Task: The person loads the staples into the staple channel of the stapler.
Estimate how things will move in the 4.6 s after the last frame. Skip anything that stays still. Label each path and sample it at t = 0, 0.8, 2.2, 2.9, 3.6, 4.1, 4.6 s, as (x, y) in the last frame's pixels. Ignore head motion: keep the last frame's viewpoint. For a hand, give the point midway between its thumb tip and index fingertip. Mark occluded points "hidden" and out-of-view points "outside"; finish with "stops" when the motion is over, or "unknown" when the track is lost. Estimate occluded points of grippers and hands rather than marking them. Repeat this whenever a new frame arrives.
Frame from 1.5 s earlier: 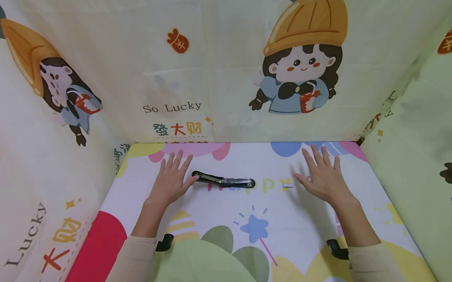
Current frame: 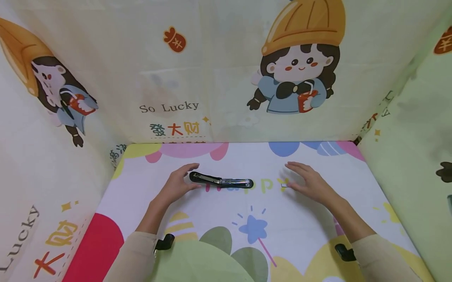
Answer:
silver strip of staples: (285, 186) (285, 186) (284, 184) (271, 178) (250, 175) (240, 177) (235, 179)
right hand: (288, 177) (287, 182) (283, 186) (270, 181) (247, 178) (239, 180) (232, 182)

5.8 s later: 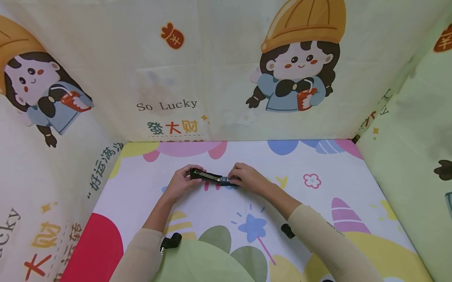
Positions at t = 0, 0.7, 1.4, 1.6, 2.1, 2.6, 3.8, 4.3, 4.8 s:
silver strip of staples: (231, 179) (232, 179) (233, 180) (234, 180) (238, 180) (242, 180) hidden hidden hidden
right hand: (229, 183) (229, 183) (228, 183) (228, 184) (233, 184) (238, 184) (248, 184) stops

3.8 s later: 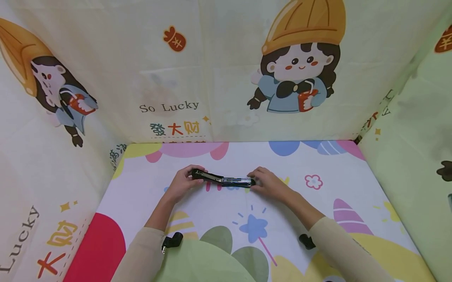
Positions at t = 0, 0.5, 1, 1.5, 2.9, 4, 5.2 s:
black stapler: (223, 180) (223, 181) (223, 181) (226, 179) (236, 177) (242, 181) (243, 182)
left hand: (203, 176) (204, 175) (206, 173) (211, 172) (237, 175) (246, 181) (246, 182)

